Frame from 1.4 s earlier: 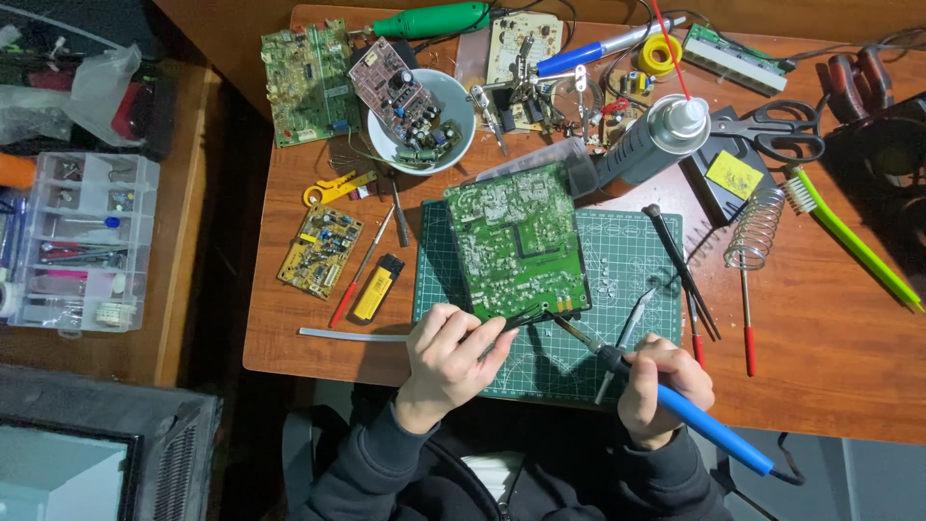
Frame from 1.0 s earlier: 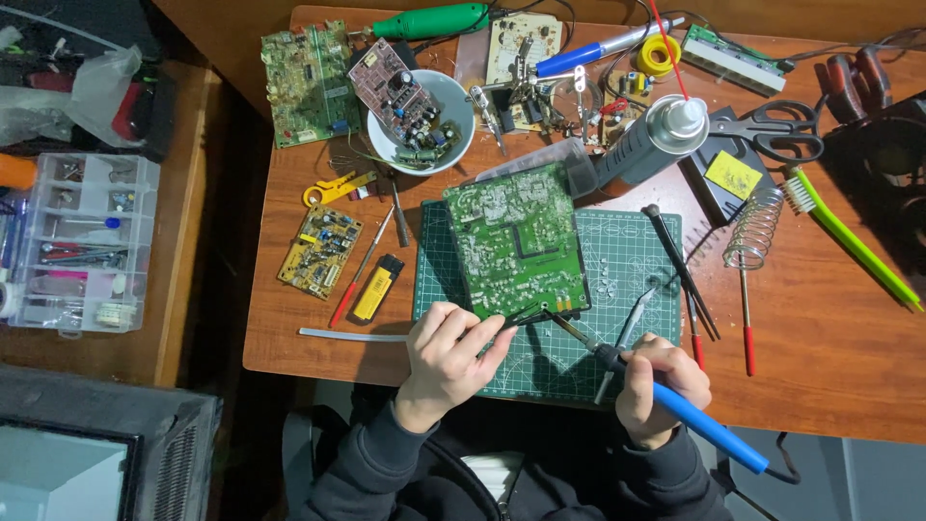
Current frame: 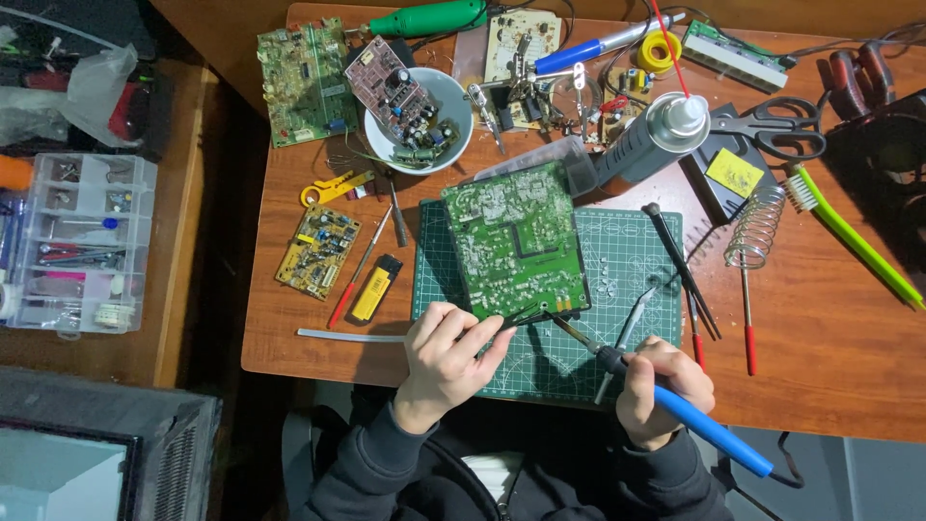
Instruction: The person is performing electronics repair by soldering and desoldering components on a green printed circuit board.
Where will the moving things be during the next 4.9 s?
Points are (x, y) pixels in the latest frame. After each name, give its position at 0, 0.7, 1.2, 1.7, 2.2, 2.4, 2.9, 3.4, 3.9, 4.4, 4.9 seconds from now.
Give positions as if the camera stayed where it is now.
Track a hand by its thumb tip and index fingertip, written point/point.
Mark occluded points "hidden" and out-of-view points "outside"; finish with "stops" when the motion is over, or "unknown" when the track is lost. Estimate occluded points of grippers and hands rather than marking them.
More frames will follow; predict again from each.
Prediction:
right hand: (637, 354)/(632, 368) (634, 364)/(629, 365) (633, 364)/(626, 363) (632, 363)/(625, 363) (630, 369)/(623, 363) stops

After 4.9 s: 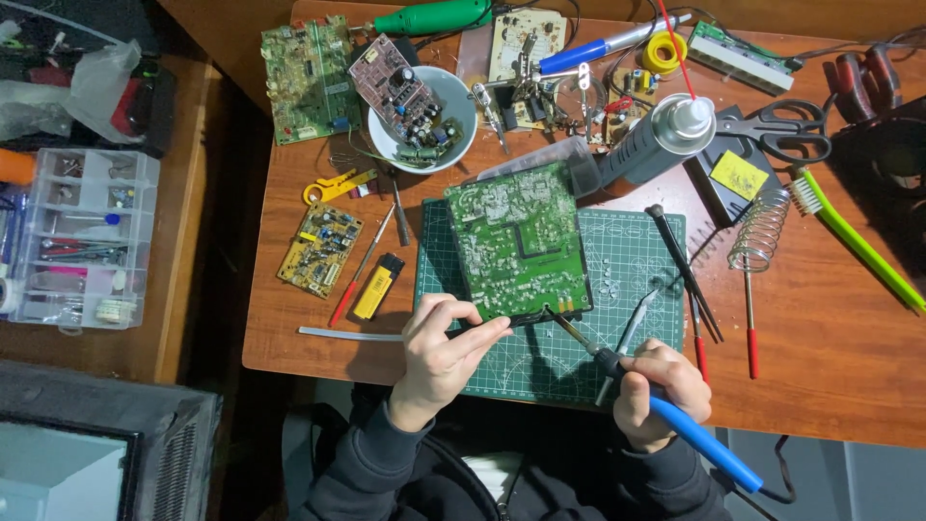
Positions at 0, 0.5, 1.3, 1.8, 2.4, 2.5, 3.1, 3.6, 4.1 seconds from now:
black tweezers: (511, 320) (509, 320) (507, 317) (509, 318) (492, 317) stops
left hand: (507, 326)/(506, 316) (506, 324)/(505, 314) (506, 321)/(502, 309) (505, 323)/(502, 310) (496, 324)/(484, 315) stops

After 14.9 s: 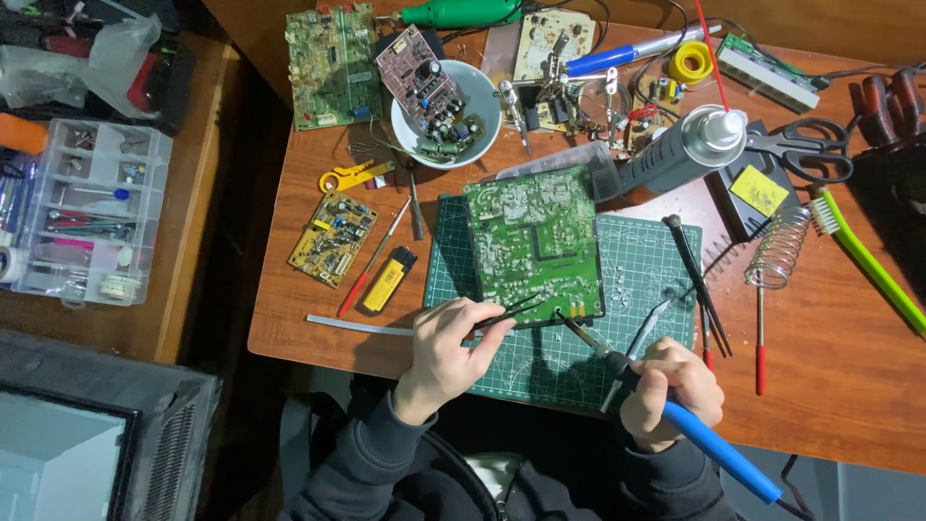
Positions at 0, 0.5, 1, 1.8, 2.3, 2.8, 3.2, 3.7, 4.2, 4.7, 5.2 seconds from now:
blue-handled soldering iron: (671, 411) (670, 411) (668, 409) (677, 407) (683, 413) (681, 410) (681, 409) (693, 420) (678, 417) (690, 420) (701, 416)
right hand: (653, 362)/(643, 381) (649, 364)/(641, 378) (652, 361)/(643, 378) (665, 362)/(654, 373) (666, 362)/(653, 376) (663, 361)/(654, 378) (665, 359)/(652, 379) (667, 375)/(651, 393) (650, 370)/(645, 395) (659, 364)/(655, 392) (686, 374)/(666, 386)

